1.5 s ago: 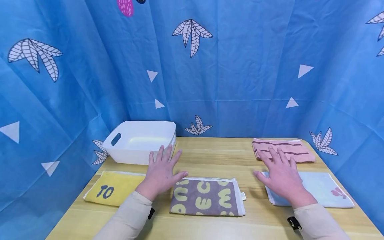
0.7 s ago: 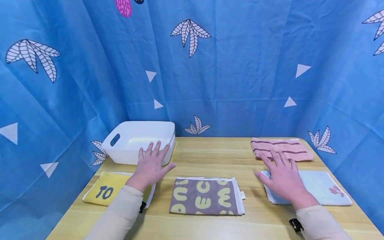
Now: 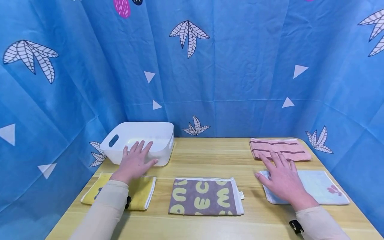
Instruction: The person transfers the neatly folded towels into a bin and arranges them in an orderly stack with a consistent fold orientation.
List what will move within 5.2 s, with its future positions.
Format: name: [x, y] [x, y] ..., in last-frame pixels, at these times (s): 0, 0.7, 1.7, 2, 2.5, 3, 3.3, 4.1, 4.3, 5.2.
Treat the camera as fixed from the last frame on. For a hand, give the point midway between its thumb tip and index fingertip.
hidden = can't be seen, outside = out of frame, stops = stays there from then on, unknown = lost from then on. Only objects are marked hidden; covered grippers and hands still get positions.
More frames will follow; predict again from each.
white plastic bin: [139, 143] [139, 143] [142, 144] [148, 144] [163, 145] [182, 146] [190, 146] [202, 145] stops

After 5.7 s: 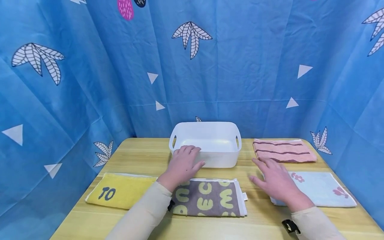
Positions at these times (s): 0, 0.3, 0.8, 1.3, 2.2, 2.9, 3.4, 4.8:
purple towel with yellow letters: [209, 197] [209, 197] [209, 197] [208, 197] [209, 198] [209, 194] [208, 184] [205, 143]
left hand: [200, 156] [186, 163] [177, 177] [174, 191] [174, 198] [174, 194] [173, 181] [171, 142]
right hand: [249, 168] [244, 176] [237, 191] [236, 195] [239, 197] [239, 192] [239, 183] [232, 141]

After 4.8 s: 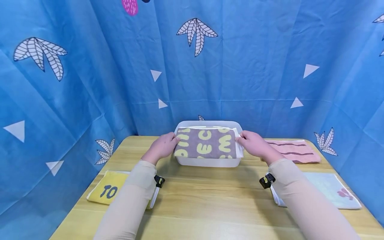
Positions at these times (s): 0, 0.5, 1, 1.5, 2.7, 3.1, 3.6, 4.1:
left hand: [175, 141] [176, 134] [178, 134] [179, 136] [178, 136] [178, 133] [168, 142] [148, 160]
right hand: [237, 141] [233, 135] [231, 133] [233, 135] [240, 132] stops

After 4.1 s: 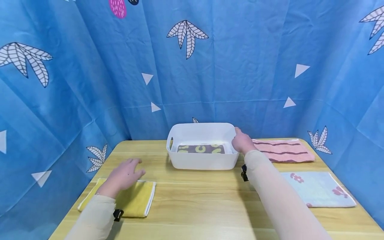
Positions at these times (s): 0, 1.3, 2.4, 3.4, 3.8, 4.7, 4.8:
yellow towel with TO lettering: [119, 197] [126, 197] [165, 194] [198, 194] stops
left hand: [141, 166] [143, 191] [180, 190] [212, 189] [208, 189] [170, 180] [169, 181]
right hand: [236, 132] [235, 133] [234, 132] [234, 133] [233, 132] [231, 175] [229, 180]

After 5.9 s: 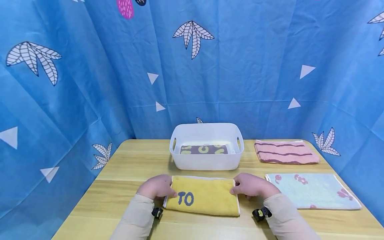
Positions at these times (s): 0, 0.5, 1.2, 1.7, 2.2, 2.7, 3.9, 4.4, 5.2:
yellow towel with TO lettering: [202, 195] [201, 188] [202, 172] [203, 162] [205, 146] [204, 138] [207, 147] stops
left hand: [170, 195] [170, 186] [170, 170] [170, 161] [174, 146] [174, 137] [176, 137] [171, 138] [172, 141]
right hand: [232, 193] [229, 183] [232, 166] [234, 155] [234, 140] [232, 132] [231, 134] [232, 133] [244, 137]

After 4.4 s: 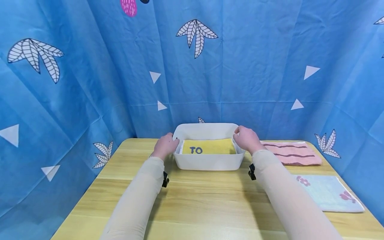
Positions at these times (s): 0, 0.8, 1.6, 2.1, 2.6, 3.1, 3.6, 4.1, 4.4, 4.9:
light blue floral towel: [318, 193] [318, 193] [318, 193] [312, 193] [307, 192] [283, 191] [253, 189] [227, 190] [217, 189] [216, 189]
right hand: [234, 134] [246, 137] [278, 165] unknown

